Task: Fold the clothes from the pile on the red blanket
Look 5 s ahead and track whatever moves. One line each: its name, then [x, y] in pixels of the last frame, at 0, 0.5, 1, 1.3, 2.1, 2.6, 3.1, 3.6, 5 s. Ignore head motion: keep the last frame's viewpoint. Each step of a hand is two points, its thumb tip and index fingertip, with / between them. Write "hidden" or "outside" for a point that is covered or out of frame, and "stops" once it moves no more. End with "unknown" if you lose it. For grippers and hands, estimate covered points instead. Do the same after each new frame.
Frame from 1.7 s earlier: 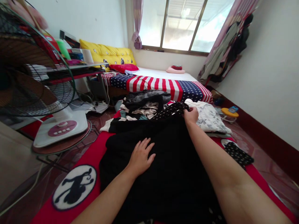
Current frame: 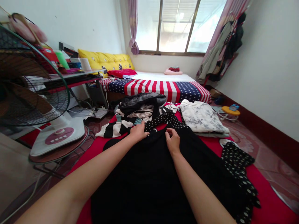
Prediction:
black top with polka-dot trim: [156, 177] [156, 178] [153, 178] [154, 174] [158, 172] [157, 184] [154, 178] [150, 175] [152, 167]
left hand: [148, 134]/[145, 126] [150, 105]/[147, 96] [131, 131]/[132, 129] [125, 121]/[125, 112] [117, 157]/[118, 144] [90, 201]/[103, 193] [92, 184]/[87, 188] [122, 121]/[119, 120] [152, 143]/[154, 141]
right hand: [167, 132]/[166, 130] [168, 131]/[167, 129] [159, 139]/[156, 131] [157, 137]/[158, 127] [157, 137]/[161, 129] outside/[103, 223] [144, 162]/[141, 158] [148, 157]/[145, 157] [205, 141]/[203, 142]

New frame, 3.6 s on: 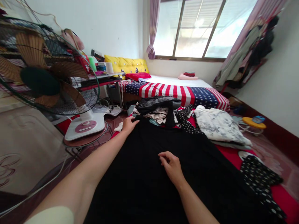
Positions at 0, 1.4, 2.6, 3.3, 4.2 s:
black top with polka-dot trim: [161, 174] [164, 167] [152, 168] [156, 169] [160, 171]
left hand: [139, 120]/[136, 119] [165, 144]/[167, 143] [166, 145]/[167, 143] [165, 145]/[168, 143] [165, 140]/[168, 138]
right hand: [161, 156]/[158, 156] [222, 150]/[220, 150] unknown

